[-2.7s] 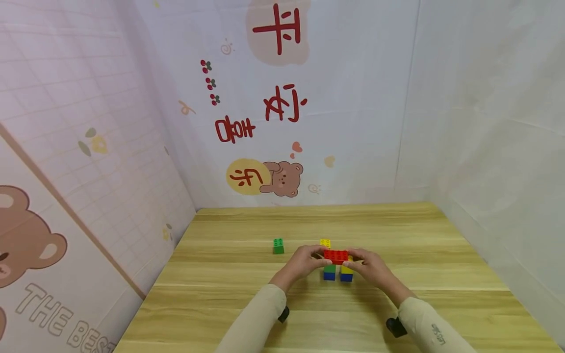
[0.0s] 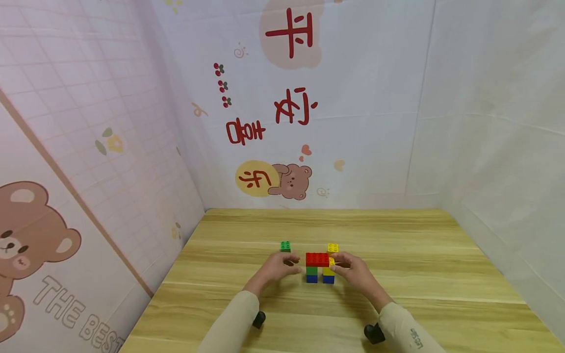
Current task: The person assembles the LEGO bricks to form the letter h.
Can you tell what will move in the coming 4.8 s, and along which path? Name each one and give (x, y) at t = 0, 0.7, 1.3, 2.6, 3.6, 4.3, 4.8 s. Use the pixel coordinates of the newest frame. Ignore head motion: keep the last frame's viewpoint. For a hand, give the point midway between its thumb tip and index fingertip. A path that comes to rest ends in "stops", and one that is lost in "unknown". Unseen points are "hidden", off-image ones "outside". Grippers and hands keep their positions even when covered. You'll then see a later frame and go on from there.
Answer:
green square LEGO brick: (285, 247) (285, 247) (285, 247) (286, 249) (289, 243) (293, 243) (300, 243)
left hand: (302, 266) (282, 256) (277, 248) (284, 250) (287, 243) (292, 243) (299, 243)

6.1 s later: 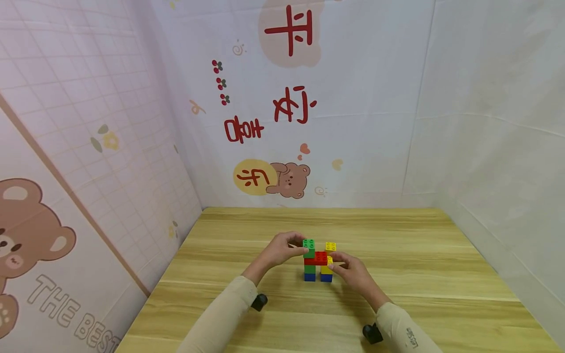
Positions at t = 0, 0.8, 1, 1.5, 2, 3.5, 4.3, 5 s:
yellow square LEGO brick: (331, 247) (331, 247) (331, 247) (331, 247) (331, 247) (331, 247) (333, 246) (322, 233)
right hand: (329, 263) (329, 262) (329, 262) (330, 262) (329, 262) (335, 248) (337, 245) (324, 231)

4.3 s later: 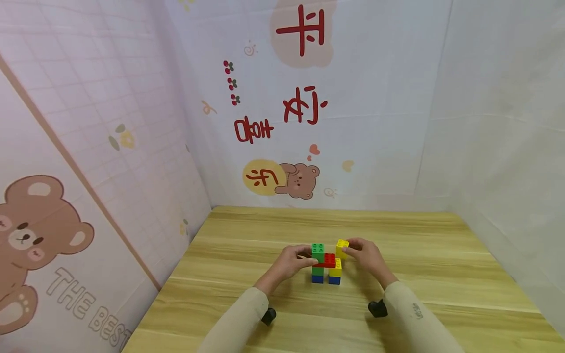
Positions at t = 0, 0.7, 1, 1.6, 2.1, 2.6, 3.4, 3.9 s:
yellow square LEGO brick: (342, 248) (331, 235) (323, 236) (318, 242) stops
right hand: (346, 247) (334, 233) (326, 236) (318, 243) (317, 245) (319, 244) (339, 258) (337, 267)

